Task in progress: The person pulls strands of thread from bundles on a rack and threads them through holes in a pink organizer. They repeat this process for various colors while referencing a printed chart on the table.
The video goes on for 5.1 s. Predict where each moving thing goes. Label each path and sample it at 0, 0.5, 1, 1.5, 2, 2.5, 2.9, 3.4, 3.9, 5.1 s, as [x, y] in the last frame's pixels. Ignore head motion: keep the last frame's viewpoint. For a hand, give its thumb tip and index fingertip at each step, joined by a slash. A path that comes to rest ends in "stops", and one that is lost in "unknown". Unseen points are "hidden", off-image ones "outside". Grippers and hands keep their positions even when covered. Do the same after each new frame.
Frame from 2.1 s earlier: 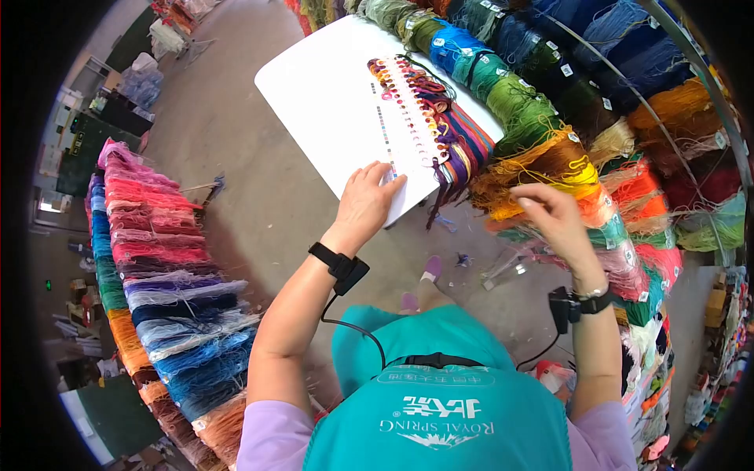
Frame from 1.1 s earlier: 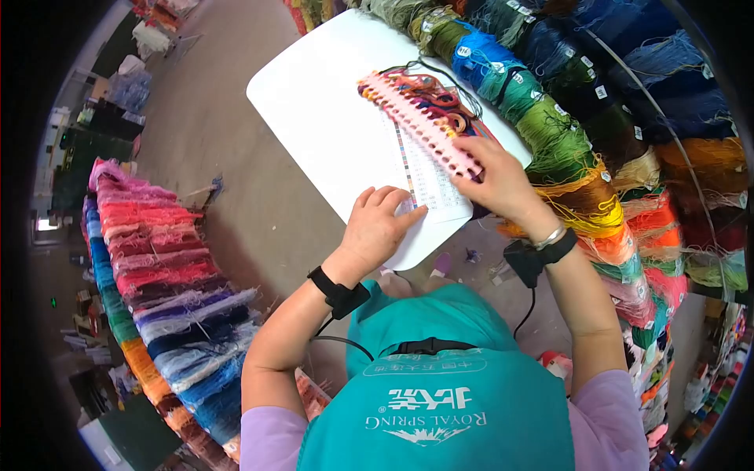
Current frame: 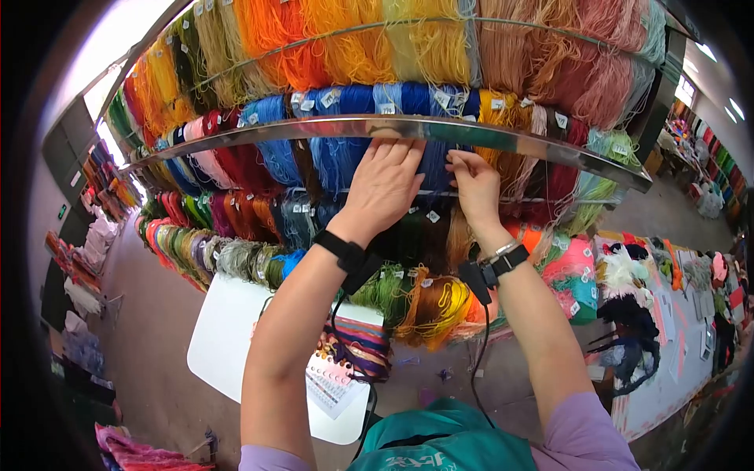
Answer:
dark blue thread strands: hidden [445, 181] [446, 182] [442, 184] [446, 182] [450, 172] [461, 173] [465, 179] [467, 179] [504, 225]
left hand: [418, 175]/[422, 132] [417, 126]/[424, 91] [423, 130]/[427, 89] [435, 127]/[454, 99] stops
right hand: [454, 158]/[450, 154] [470, 157]/[465, 152] [465, 167]/[461, 161] [454, 173]/[457, 171] [461, 175]/[462, 172] [452, 169]/[455, 168] [467, 175]/[469, 174] [469, 179]/[467, 178] [472, 179]/[469, 178] [498, 231]/[493, 220]

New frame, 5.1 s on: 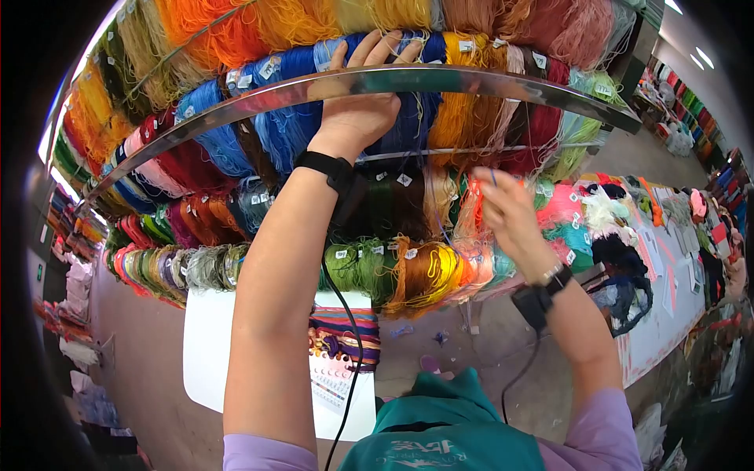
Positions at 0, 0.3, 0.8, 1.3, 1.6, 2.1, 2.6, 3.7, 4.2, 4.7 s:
dark blue thread strands: [491, 179] [446, 139] [444, 126] [447, 162] [445, 171] [454, 158] [466, 151] [536, 358] [474, 338] [385, 331]
left hand: [395, 82]/[420, 45] [395, 82]/[419, 46] [396, 81]/[420, 47] [395, 82]/[418, 46] [397, 78]/[419, 46] [396, 81]/[419, 45] [397, 79]/[419, 47] [408, 107]/[423, 62] [468, 345]/[479, 326] [351, 340]/[362, 346]
right hand: [486, 186]/[477, 174] [422, 136]/[429, 131] [428, 123]/[430, 123] [443, 126]/[454, 126] [443, 126]/[450, 125] [457, 121]/[462, 122] [476, 125]/[484, 126] [565, 389]/[567, 389] [481, 336]/[472, 340] [391, 339]/[378, 327]

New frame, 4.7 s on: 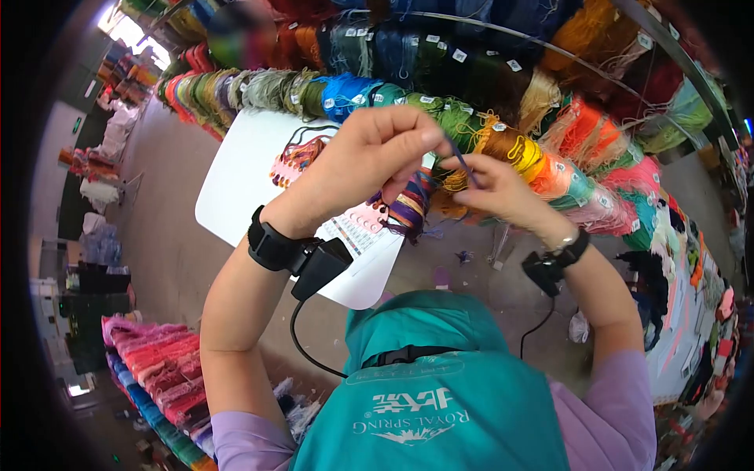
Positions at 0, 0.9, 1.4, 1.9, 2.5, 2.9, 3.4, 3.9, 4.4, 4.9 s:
pink thread organizer: [351, 215] [351, 215] [351, 215] [351, 215] [269, 192] [269, 193] [279, 205] [265, 204] stops
dark blue thread strands: [463, 165] [427, 180] [341, 175] [322, 179] [326, 182] [323, 187] [312, 204] [320, 189] [316, 197] [262, 235]
left hand: [438, 133]/[440, 156] [417, 179]/[414, 181] [313, 184]/[319, 190] [292, 208]/[300, 203] [305, 193]/[308, 184] [300, 191]/[306, 188] [283, 208]/[289, 210] [300, 193]/[310, 194] [289, 206]/[289, 209] [200, 277]/[204, 275]
right hand: [456, 188]/[446, 172] [447, 210]/[433, 147] [323, 189]/[306, 167] [300, 181]/[302, 183] [307, 179]/[308, 177] [302, 186]/[304, 184] [299, 200]/[305, 191] [291, 191]/[297, 186] [291, 189]/[298, 191] [292, 191]/[303, 186]

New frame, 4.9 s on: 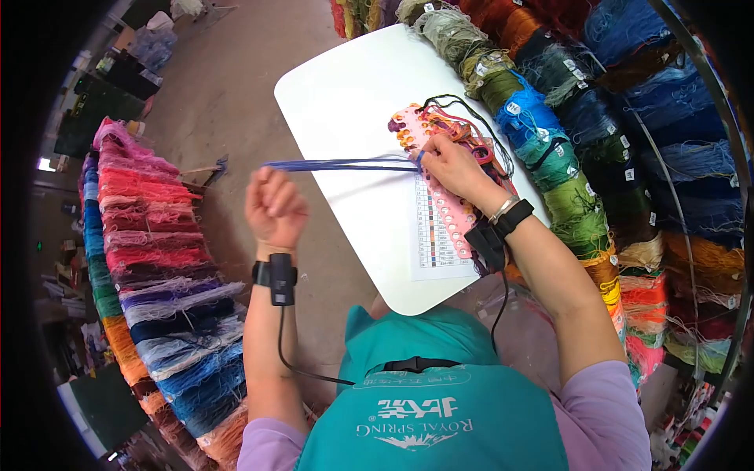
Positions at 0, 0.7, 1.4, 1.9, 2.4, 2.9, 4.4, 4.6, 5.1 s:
pink thread organizer: [439, 192] [435, 199] [449, 201] [459, 189] [491, 170] [494, 183] [486, 218] stops
dark blue thread strands: [342, 165] [367, 174] [356, 173] [368, 162] stops
left hand: [253, 174]/[262, 177] [362, 182]/[357, 181] [314, 176]/[312, 170] [424, 242]/[438, 219] [437, 254]/[444, 223] [438, 255]/[449, 229] [608, 457]/[610, 453] [619, 460]/[623, 454] [678, 404]/[682, 397]
right hand: [420, 157]/[429, 158] [428, 170]/[426, 168] [433, 179]/[435, 160] [458, 218]/[474, 182] [495, 211]/[506, 177] [499, 229]/[511, 192] [577, 449]/[578, 439] [595, 454]/[595, 448] [646, 407]/[645, 402]

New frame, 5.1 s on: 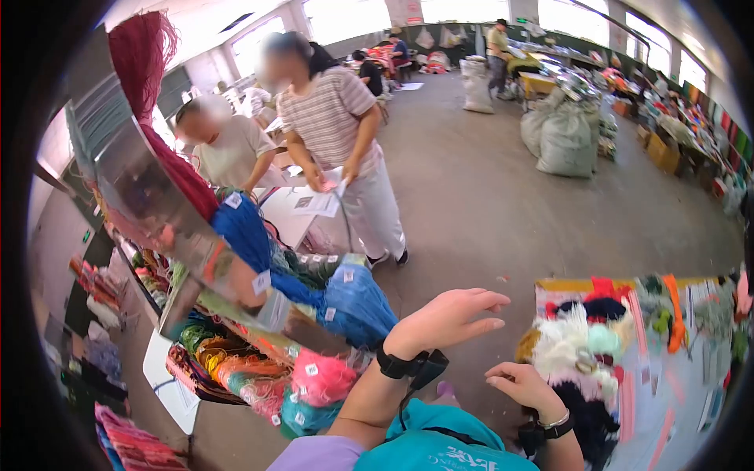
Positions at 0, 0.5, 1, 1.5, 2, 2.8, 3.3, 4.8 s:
left hand: [497, 324]/[505, 301] [423, 166]/[418, 152] [316, 154]/[300, 144] [263, 165]/[240, 154] [232, 155]/[212, 147] [167, 148]/[156, 153] [166, 148]/[160, 151] [170, 138]/[167, 119]
right hand: [495, 380]/[491, 374] [457, 205]/[455, 209] [331, 135]/[331, 141] [196, 151]/[192, 156] [165, 157]/[162, 160] [171, 152]/[168, 157] stops

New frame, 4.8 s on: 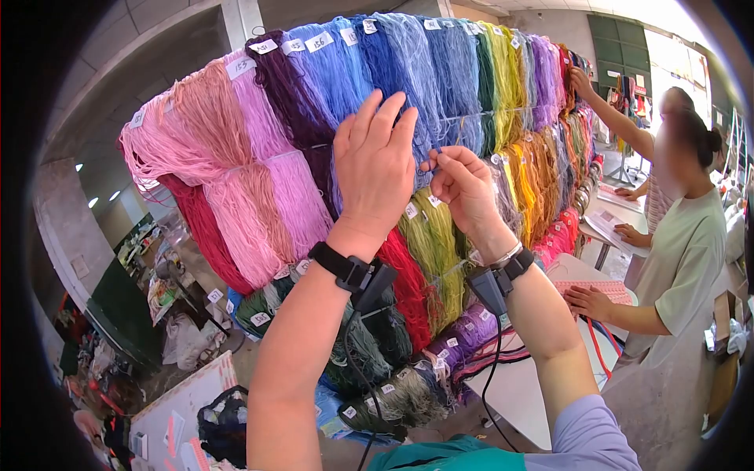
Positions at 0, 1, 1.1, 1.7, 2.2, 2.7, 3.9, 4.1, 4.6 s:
blue thread strands: [428, 162] [429, 157] [438, 164] [537, 264] outside [462, 239] [441, 220] [445, 221] [448, 219]
left hand: [406, 147]/[413, 108] [380, 100]/[404, 54] [381, 99]/[403, 52] [381, 92]/[401, 46] [377, 91]/[395, 47] [354, 144]/[377, 107] [360, 159]/[384, 124] [367, 157]/[390, 122] unknown
right hand: [445, 157]/[437, 154] [448, 168]/[445, 173] [458, 180]/[458, 187] [550, 450]/[552, 452] [549, 446]/[551, 454] [447, 166]/[447, 149] [417, 145]/[413, 141] [425, 142]/[417, 139] [437, 136]/[432, 135]

